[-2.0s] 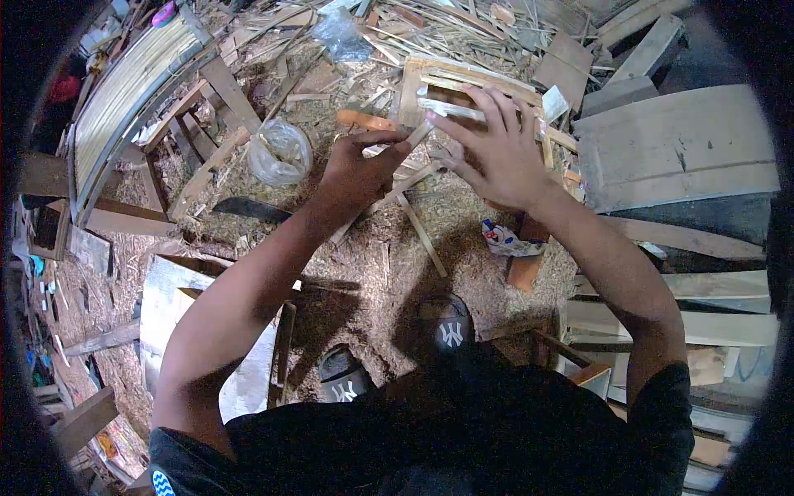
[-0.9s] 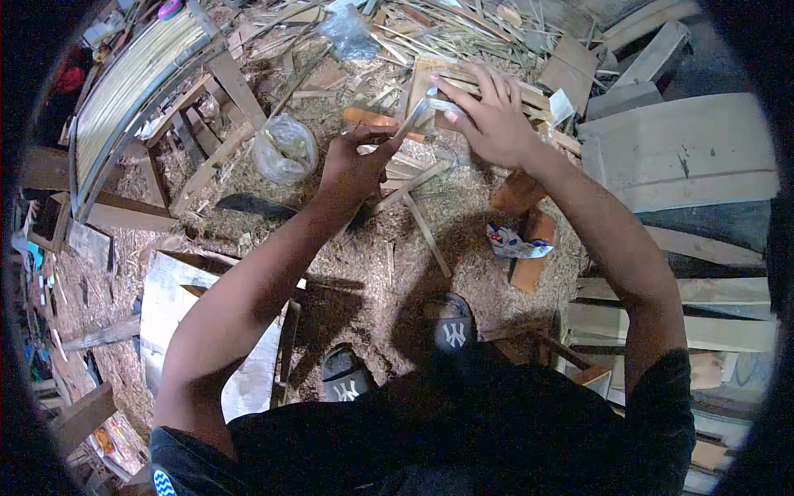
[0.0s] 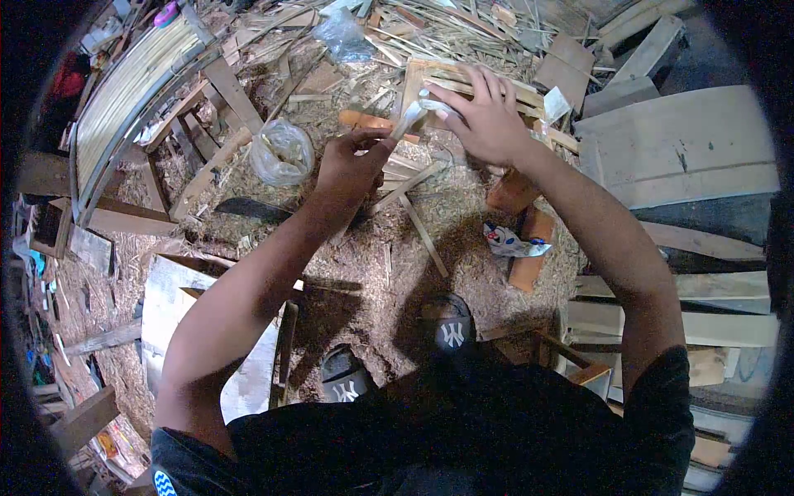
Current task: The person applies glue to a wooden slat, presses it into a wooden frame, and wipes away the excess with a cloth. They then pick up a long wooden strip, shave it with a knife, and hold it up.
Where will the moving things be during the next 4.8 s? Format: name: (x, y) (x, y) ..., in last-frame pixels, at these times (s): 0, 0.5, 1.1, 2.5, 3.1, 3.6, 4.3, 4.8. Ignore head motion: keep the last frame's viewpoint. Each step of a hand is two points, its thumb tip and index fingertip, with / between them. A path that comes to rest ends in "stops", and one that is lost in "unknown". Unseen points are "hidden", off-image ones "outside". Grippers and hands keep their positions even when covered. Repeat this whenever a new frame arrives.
thin pale wooden slat: (375, 166) (373, 166) (372, 164) (350, 119) (336, 129) (331, 144) stops
left hand: (394, 142)/(394, 141) (392, 140)/(390, 143) (386, 137)/(388, 141) (328, 99)/(329, 106) (314, 105)/(307, 115) (311, 122)/(310, 128) (315, 121)/(311, 129) (318, 122)/(315, 131)
right hand: (448, 111)/(434, 82) (446, 102)/(434, 82) (453, 98)/(451, 85) (446, 167)/(435, 136) (499, 202)/(489, 186) (563, 241)/(564, 239) (545, 238)/(544, 244) (553, 236)/(552, 237)

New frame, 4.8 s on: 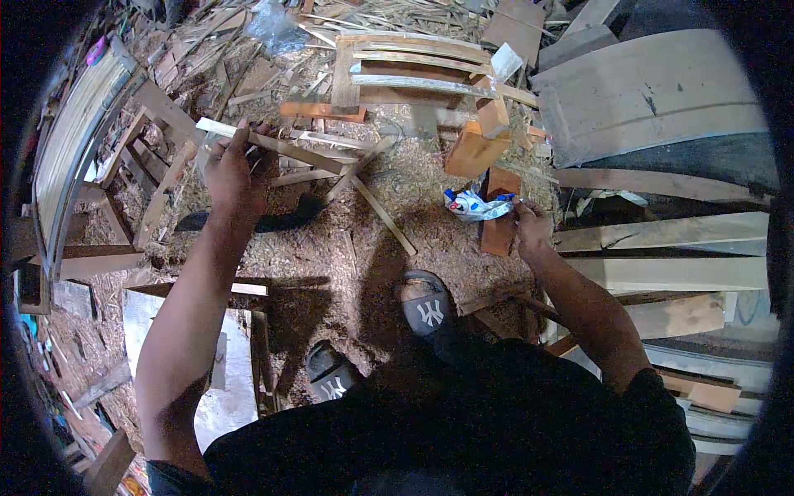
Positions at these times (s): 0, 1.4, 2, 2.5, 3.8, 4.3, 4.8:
thin pale wooden slat: (269, 144) (275, 145) (281, 141) (306, 118) (306, 107) (321, 109) (317, 112)
left hand: (247, 122)/(246, 132) (252, 121)/(253, 131) (253, 120)/(255, 126) (271, 91)/(281, 100) (275, 88)/(283, 96) (275, 89)/(282, 99) (280, 91)/(287, 103)
right hand: (521, 195)/(520, 196) (516, 196)/(524, 195) (489, 195)/(500, 175) (428, 186)/(413, 133) (434, 184)/(420, 123) (420, 190)/(423, 107) (414, 188)/(410, 115)

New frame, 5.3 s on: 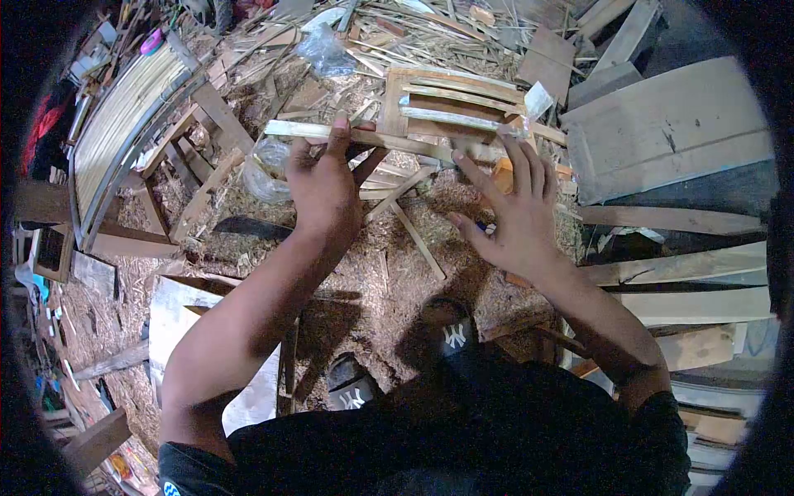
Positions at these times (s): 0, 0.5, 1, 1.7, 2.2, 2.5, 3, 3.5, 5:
thin pale wooden slat: (361, 136) (362, 135) (362, 139) (358, 140) (357, 141) (360, 140) (360, 145) (364, 147) (379, 145)
left hand: (336, 113)/(348, 119) (343, 114)/(344, 124) (339, 117)/(342, 127) (328, 119)/(326, 122) (333, 119)/(329, 123) (334, 119)/(332, 121) (335, 120)/(331, 126) (338, 121)/(339, 128) (361, 122)/(358, 126)
right hand: (464, 213)/(461, 157) (465, 212)/(462, 155) (473, 204)/(477, 150) (541, 196)/(541, 181) (551, 228)/(548, 228) (541, 233)/(539, 236) (542, 235)/(545, 234) (545, 233)/(548, 230) (476, 227)/(462, 176)

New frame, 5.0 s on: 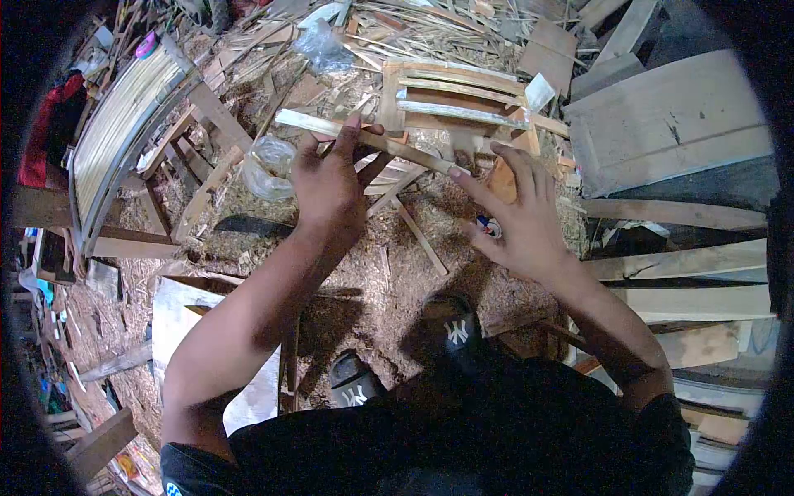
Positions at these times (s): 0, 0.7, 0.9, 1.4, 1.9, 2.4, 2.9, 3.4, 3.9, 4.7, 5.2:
left hand: (354, 117)/(352, 122) (354, 119)/(356, 123) (347, 119)/(349, 123) (356, 119)/(356, 119) (352, 113)/(346, 117) (341, 116)/(344, 122) (341, 119)/(341, 126) (350, 116)/(341, 120) (340, 113)/(342, 122) (342, 112)/(342, 122) (368, 113)/(375, 116)
right hand: (476, 222)/(460, 170) (466, 226)/(459, 159) (474, 224)/(468, 160) (473, 220)/(461, 160) (469, 222)/(460, 165) (480, 221)/(473, 157) (474, 218)/(470, 159) (472, 222)/(460, 165) (478, 212)/(471, 158) (477, 222)/(469, 157) (489, 186)/(503, 124)

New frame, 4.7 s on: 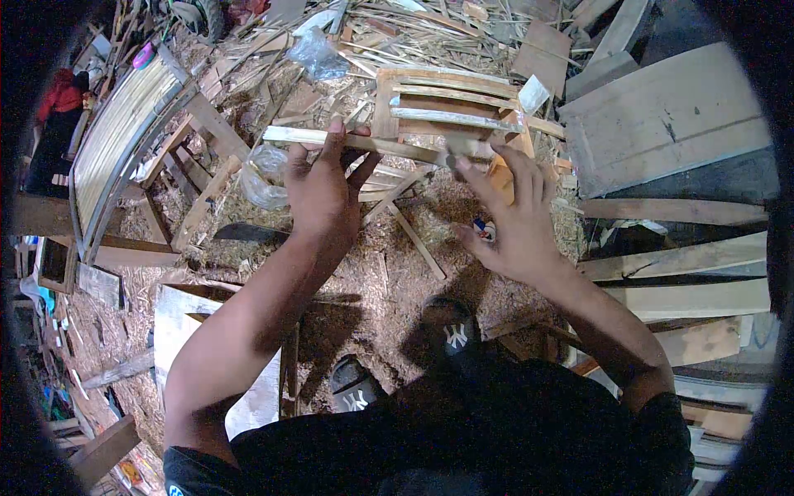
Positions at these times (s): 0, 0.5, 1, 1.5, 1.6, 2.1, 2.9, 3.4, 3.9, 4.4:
thin pale wooden slat: (360, 143) (354, 142) (378, 154) (373, 169) (376, 170) (452, 97) (450, 98) (447, 104) stops
left hand: (335, 121)/(336, 131) (360, 122)/(368, 124) (391, 156)/(394, 141) (413, 174)/(431, 159) (416, 177)/(431, 158) (394, 141)/(410, 125) (339, 109)/(336, 103) (340, 111)/(338, 106) stops
right hand: (470, 226)/(460, 162) (481, 190)/(493, 128) (484, 162)/(484, 99) (454, 172)/(437, 126) (456, 172)/(434, 123) (512, 107)/(495, 61) (504, 108)/(489, 68) (496, 107)/(481, 70) stops

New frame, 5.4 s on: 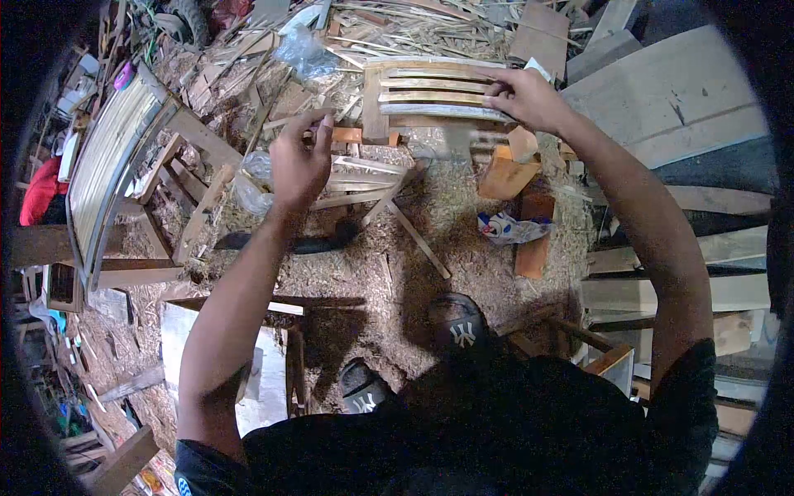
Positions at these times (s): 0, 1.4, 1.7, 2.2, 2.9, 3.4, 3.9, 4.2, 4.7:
left hand: (329, 116)/(326, 112) (327, 117)/(325, 114) (328, 117)/(325, 115) (328, 118)/(326, 114) (337, 115)/(332, 111) (369, 85)/(352, 89) (389, 89)/(358, 84) (390, 87)/(354, 78) (393, 88)/(355, 71)
right hand: (491, 97)/(473, 66) (516, 75)/(509, 60) (523, 96)/(517, 80) (521, 99)/(516, 85) (525, 89)/(528, 76) (518, 91)/(510, 101) (517, 96)/(510, 105) (515, 96)/(508, 104) (512, 97)/(521, 97)

